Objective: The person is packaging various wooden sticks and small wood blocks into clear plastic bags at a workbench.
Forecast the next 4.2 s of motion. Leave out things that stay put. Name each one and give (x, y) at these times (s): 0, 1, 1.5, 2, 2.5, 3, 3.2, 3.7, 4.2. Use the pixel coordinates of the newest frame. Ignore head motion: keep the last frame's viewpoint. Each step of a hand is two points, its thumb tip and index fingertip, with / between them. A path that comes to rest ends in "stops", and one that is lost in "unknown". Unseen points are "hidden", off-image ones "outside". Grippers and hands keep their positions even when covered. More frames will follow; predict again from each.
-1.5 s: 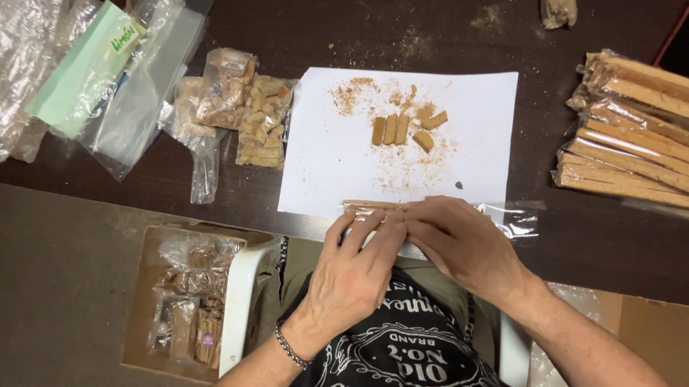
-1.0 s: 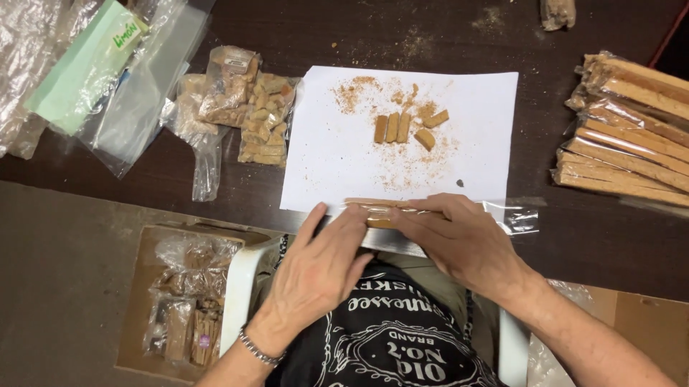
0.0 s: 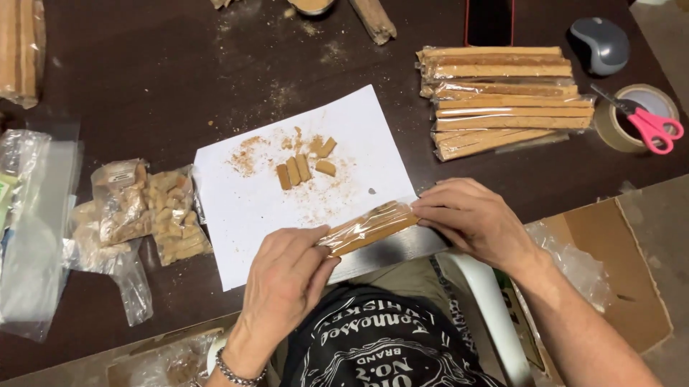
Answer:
clear bag of long wooden sticks: (361, 230) (356, 253) (387, 248) (351, 326) (350, 336) (354, 329) (356, 330) (353, 335) (376, 307)
left hand: (338, 263)/(327, 254) (408, 207)/(400, 212) (391, 200)/(381, 190) (341, 255)/(352, 255) (343, 307)/(345, 298) (359, 316)/(360, 310) (369, 314)/(362, 316) (362, 328)/(357, 328) (263, 362)/(268, 366)
right hand: (421, 225)/(409, 208) (424, 208)/(419, 210) (395, 243)/(360, 214) (349, 304)/(331, 302) (348, 310)/(348, 316) (383, 303)/(357, 298) (367, 268)/(346, 277) (359, 283)/(352, 291) (390, 252)/(382, 256)

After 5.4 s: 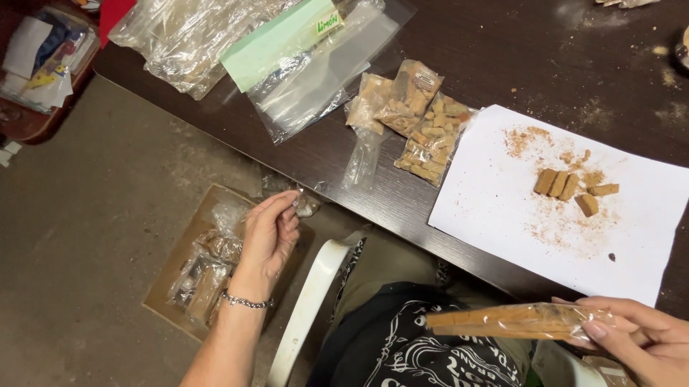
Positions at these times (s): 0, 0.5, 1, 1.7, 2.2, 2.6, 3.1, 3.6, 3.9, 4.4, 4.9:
clear bag of long wooden sticks: (517, 321) (470, 276) (466, 261) (473, 254) (483, 265) (496, 275) (500, 280) (510, 286) (506, 288) (522, 304) (558, 269)
left hand: (292, 197)/(297, 193) (310, 223)/(314, 216) (544, 297)/(521, 312) (530, 282)/(484, 294) (546, 300)/(531, 288) (541, 300)/(513, 293) (545, 310)/(505, 299) (549, 311)/(517, 313) (559, 317)/(525, 318) (533, 335)/(562, 311) (590, 307)/(571, 298)
right hand: (584, 324)/(579, 303) (544, 293)/(543, 269) (537, 285)/(534, 266) (535, 290)/(537, 264) (540, 295)/(538, 270) (536, 301)/(541, 273) (550, 301)/(544, 275) (539, 322)/(544, 278) (556, 307)/(541, 285) (637, 315)/(614, 293) (625, 308)/(615, 248)

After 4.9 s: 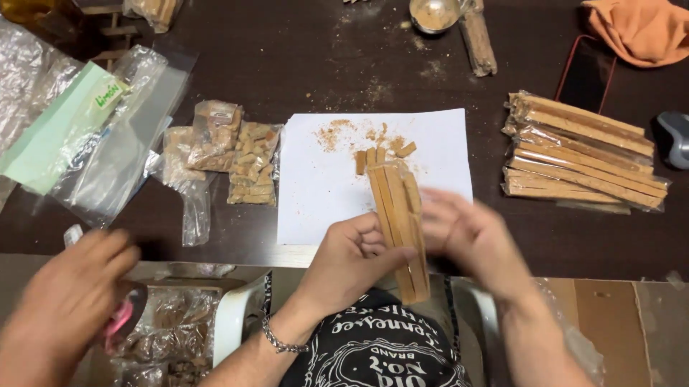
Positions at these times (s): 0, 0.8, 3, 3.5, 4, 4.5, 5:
clear bag of long wooden sticks: (398, 228) (392, 225) (595, 142) stops
clear bag of long wooden sticks: (154, 11) (154, 11) (154, 11) outside outside (556, 123) (599, 298)
left hand: (412, 253)/(392, 254) (397, 188)/(400, 171) outside outside outside (467, 182)/(473, 174) (364, 183)/(355, 155)
right hand: (439, 240)/(424, 193) (412, 309)/(398, 277) (559, 263)/(567, 220) unknown

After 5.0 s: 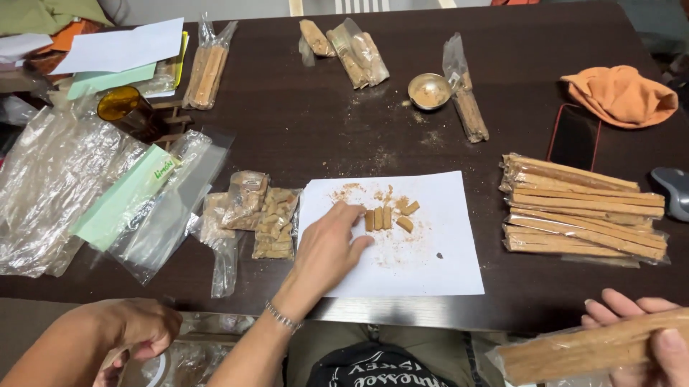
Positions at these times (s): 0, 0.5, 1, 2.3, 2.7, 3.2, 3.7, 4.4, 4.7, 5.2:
clear bag of long wooden sticks: (598, 349) (583, 332) (547, 301) (405, 238) (389, 199) (384, 216) (397, 230) (411, 248) (411, 249) (410, 271)
white sheet of paper: (388, 233) (389, 229) (380, 211) (376, 201) stops
left hand: (372, 239)/(363, 215) (331, 180)/(324, 159) (331, 159)/(334, 161) (400, 243)/(448, 245) (415, 218)/(400, 193) (392, 167)/(390, 163) (377, 164)/(370, 173) (373, 173)/(356, 183) (356, 193)/(347, 205) (327, 235)/(318, 252)
right hand: (667, 332)/(642, 305) (633, 326)/(614, 294) (581, 293)/(568, 269) (476, 137)/(438, 158) (440, 228)/(433, 182) (451, 231)/(438, 229) (461, 248)/(442, 245) (490, 246)/(473, 259) (496, 257)/(487, 266) (475, 305)/(484, 308)

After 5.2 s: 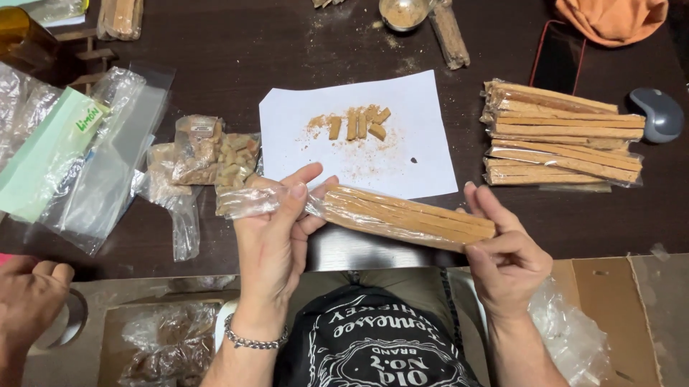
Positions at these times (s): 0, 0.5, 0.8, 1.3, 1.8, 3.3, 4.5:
clear bag of long wooden sticks: (402, 217) (390, 220) (384, 222) (379, 236) (379, 239) (353, 224) (354, 222)
left hand: (302, 184)/(293, 203) (303, 186)/(286, 212) (267, 186)/(242, 179) (381, 258)/(372, 215) (370, 246)/(371, 242) (321, 207)/(305, 230) (328, 245)/(342, 235)
right hand: (463, 246)/(471, 247) (449, 237)/(468, 241) (450, 237)/(472, 233) (436, 245)/(453, 237) (447, 229)/(454, 214) (359, 289)/(374, 234) (425, 224)/(410, 217)

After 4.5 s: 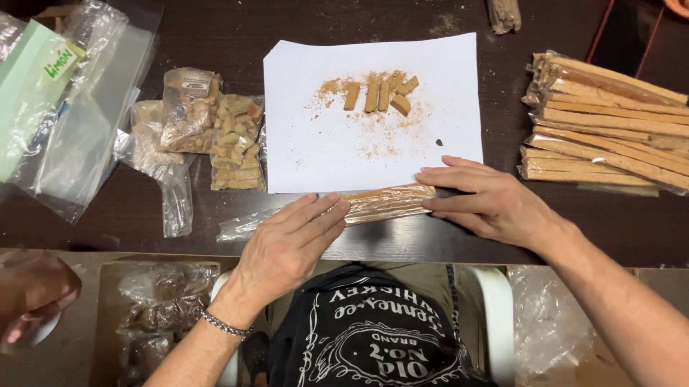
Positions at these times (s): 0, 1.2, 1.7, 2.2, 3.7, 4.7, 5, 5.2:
left hand: (329, 231)/(346, 222) (149, 260)/(163, 277) (124, 281)/(137, 273) (414, 209)/(405, 236) (386, 216)/(416, 209) (432, 228)/(454, 202) (415, 235)/(429, 209) (430, 243)/(422, 201)
right hand: (440, 216)/(424, 207) (440, 213)/(422, 199) (440, 212)/(426, 203) (443, 213)/(421, 205) (436, 214)/(421, 201) (439, 209)/(423, 189) (437, 213)/(423, 197) (440, 211)/(425, 199)

